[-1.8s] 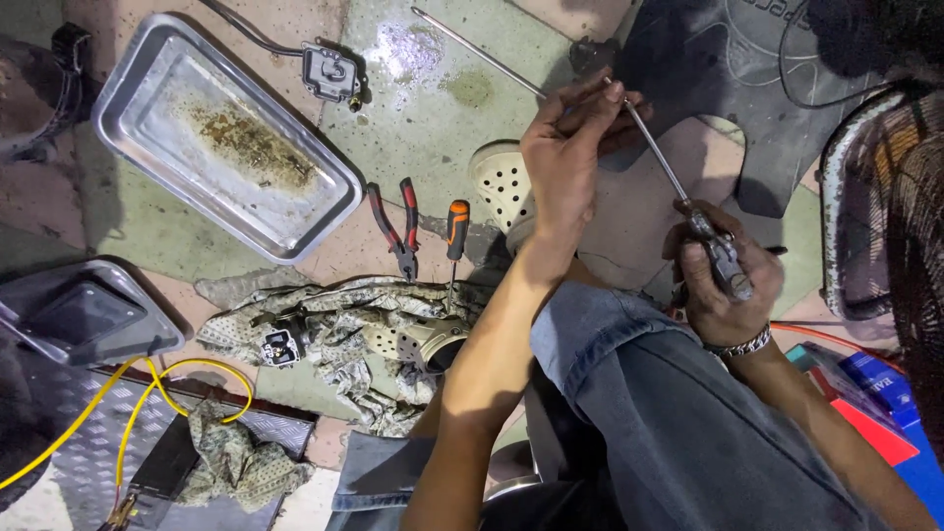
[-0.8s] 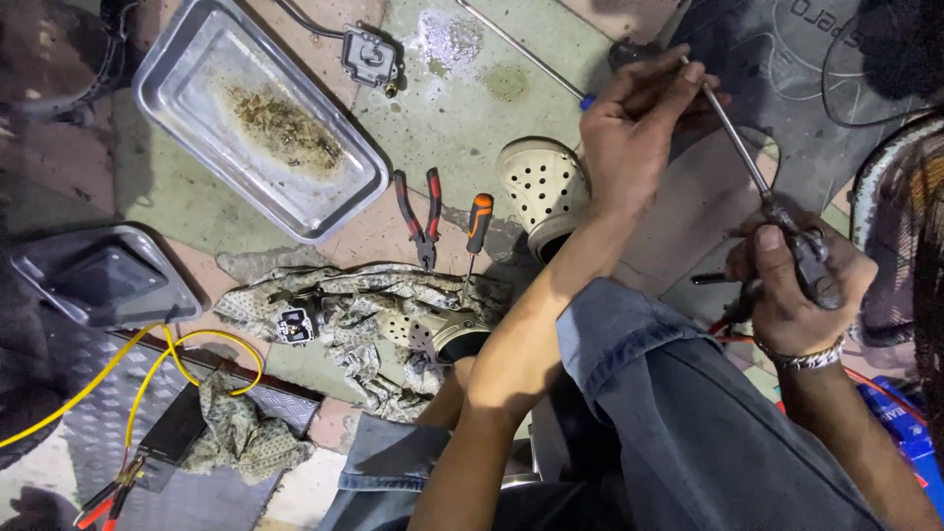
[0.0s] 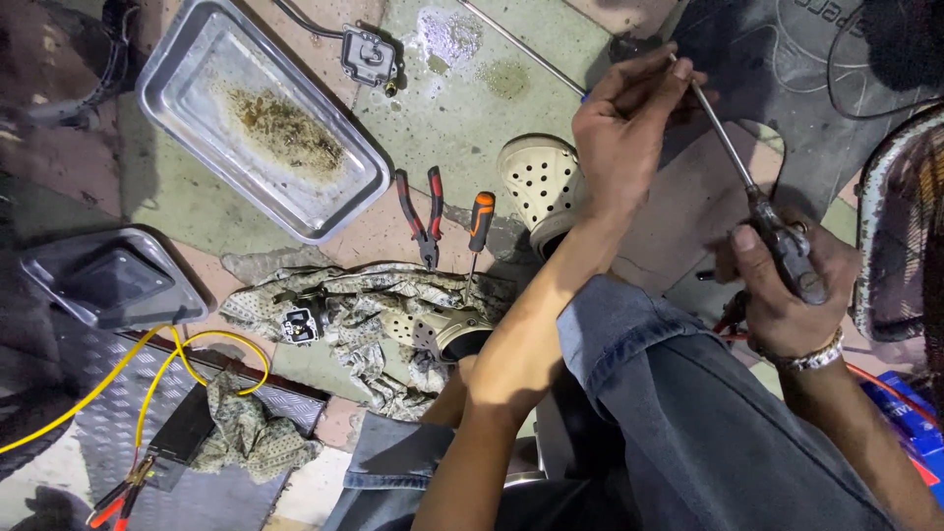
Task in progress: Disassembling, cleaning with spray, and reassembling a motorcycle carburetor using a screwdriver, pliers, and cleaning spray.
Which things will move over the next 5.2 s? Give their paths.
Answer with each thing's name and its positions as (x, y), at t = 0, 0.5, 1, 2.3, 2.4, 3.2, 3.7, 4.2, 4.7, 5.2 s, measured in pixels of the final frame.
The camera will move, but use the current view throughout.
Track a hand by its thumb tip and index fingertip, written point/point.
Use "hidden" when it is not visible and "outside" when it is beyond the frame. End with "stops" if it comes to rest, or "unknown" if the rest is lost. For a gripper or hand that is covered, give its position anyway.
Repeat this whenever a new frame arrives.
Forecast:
metal air blow gun: (767, 218) (774, 210) (763, 224) (731, 103) (744, 82) hidden hidden hidden hidden hidden
small metal carburetor jet tube: (673, 58) (663, 61) (666, 57) (607, 408) (598, 457) hidden hidden hidden hidden hidden
left hand: (679, 83)/(673, 55) (671, 84)/(663, 54) (671, 85)/(664, 51) (574, 332)/(568, 307) (625, 460)/(617, 449) unknown
right hand: (742, 233)/(740, 244) (750, 224)/(750, 237) (730, 235)/(733, 242) (699, 122)/(772, 83) (699, 109)/(781, 75) unknown

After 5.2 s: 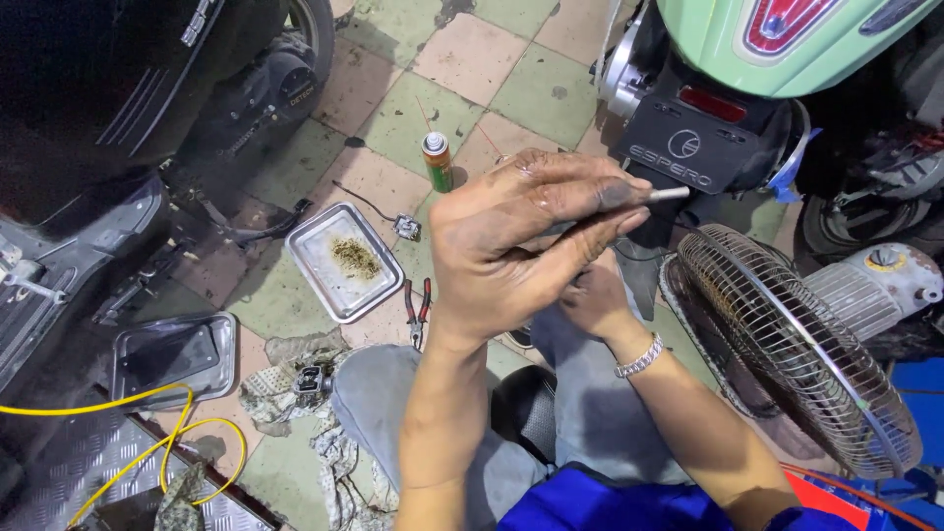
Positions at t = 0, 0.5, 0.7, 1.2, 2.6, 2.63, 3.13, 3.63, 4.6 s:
small metal carburetor jet tube: (665, 195) (739, 204) (847, 215) hidden hidden hidden hidden hidden hidden
left hand: (630, 227)/(625, 191) (689, 239)/(697, 201) (776, 250)/(803, 207) unknown
right hand: (556, 284)/(560, 283) (559, 283)/(565, 275) (582, 275)/(587, 266) (694, 282)/(681, 269) (683, 273)/(670, 262) (682, 273)/(670, 262) (677, 278)/(664, 267) (663, 276)/(650, 266) (549, 253)/(545, 248)

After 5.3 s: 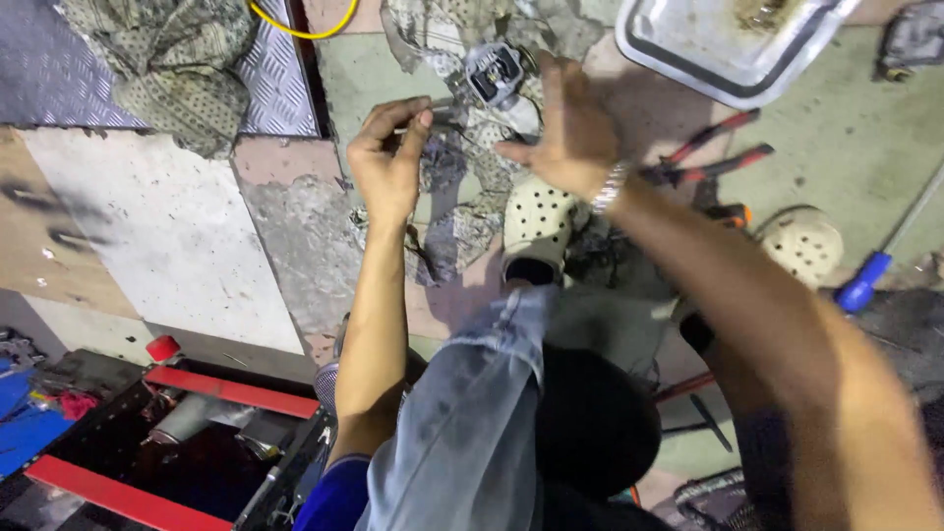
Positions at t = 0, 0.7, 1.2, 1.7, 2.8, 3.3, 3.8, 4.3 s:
small metal carburetor jet tube: (440, 108) (581, 219) (769, 301) (842, 370) hidden (823, 391) hidden hidden
carburetor body: (496, 72) (596, 211) (784, 284) (823, 343) (817, 369) (811, 371) stops
left hand: (430, 119)/(426, 107) (563, 235)/(557, 234) (735, 318)/(760, 303) (813, 377)/(834, 374) (796, 398)/(825, 388) (804, 408)/(815, 383) (813, 406)/(828, 397) (801, 406)/(818, 393)
right hand: (498, 146)/(548, 50) (575, 241)/(607, 162) (732, 322)/(793, 232) (773, 383)/(824, 306) (762, 409)/(811, 325) (752, 412)/(808, 331) stops

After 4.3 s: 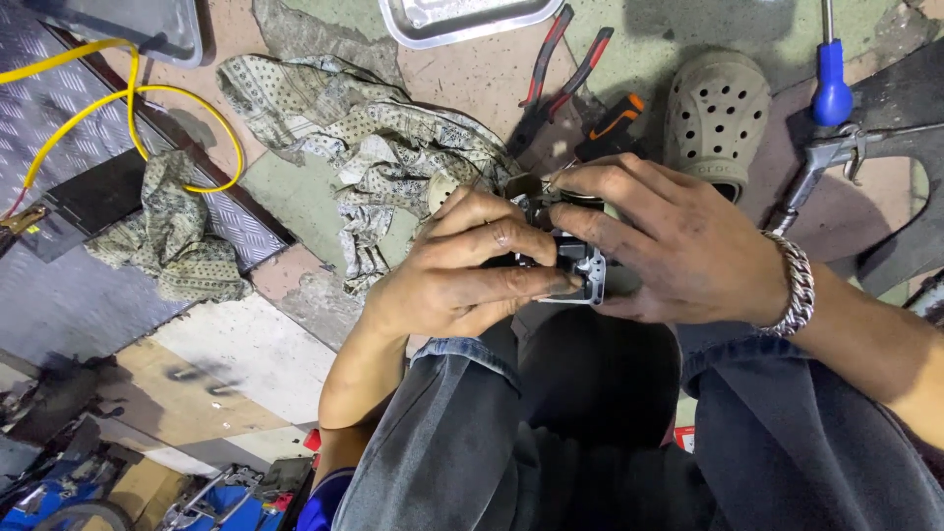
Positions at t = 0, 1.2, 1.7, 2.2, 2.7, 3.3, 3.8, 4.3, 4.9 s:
carburetor body: (565, 257) (564, 252) (566, 249) (567, 253) (552, 269) (485, 195) (470, 188) (480, 180) (482, 183)
red and black pliers: (541, 105) (541, 105) (541, 105) (541, 105) (541, 105) (533, 103) (644, 80) (648, 172) (637, 181)
left hand: (552, 301)/(557, 282) (548, 284)/(555, 272) (558, 283)/(561, 263) (562, 285)/(557, 263) (488, 220)/(534, 132) (413, 136)/(503, 125) (405, 178)/(479, 115) (487, 175)/(465, 109) (499, 184)/(459, 110)
right hand: (591, 298)/(556, 211) (593, 297)/(555, 206) (601, 297)/(562, 204) (599, 300)/(558, 207) (583, 301)/(537, 230) (564, 105)/(538, 57) (642, 101)/(661, 86) (686, 152)/(684, 122) (678, 177)/(671, 154)

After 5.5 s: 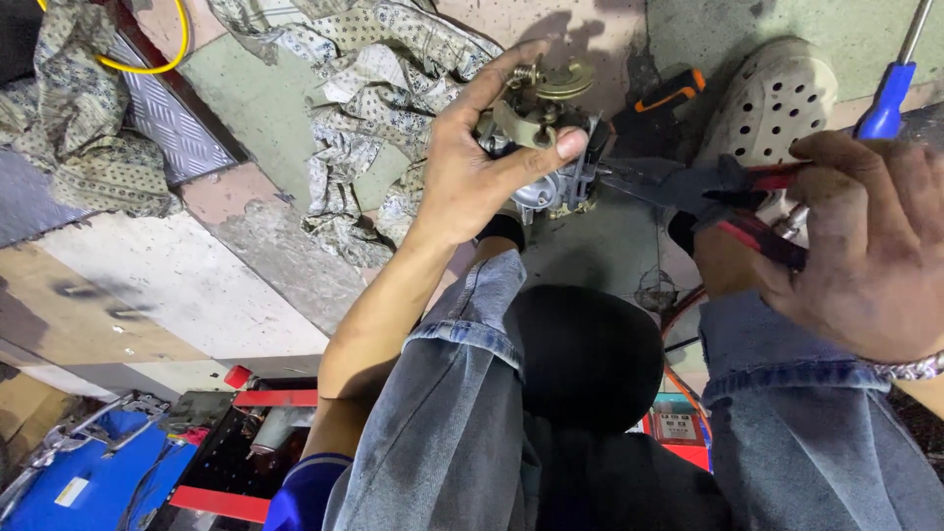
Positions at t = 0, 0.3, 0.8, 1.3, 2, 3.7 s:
carburetor body: (549, 153) (550, 157) (551, 160) (540, 135) (612, 158) (850, 153)
red and black pliers: (712, 192) (708, 200) (705, 202) (822, 63) (922, 19) (922, 19)
left hand: (579, 160)/(539, 54) (585, 162)/(546, 68) (585, 167)/(544, 73) (543, 115)/(529, 57) (560, 126)/(651, 54) unknown
right hand: (722, 211)/(794, 179) (722, 223)/(745, 150) (734, 226)/(740, 158) (845, 81)/(874, 41) (763, 162)/(719, 26) outside/(842, 86)

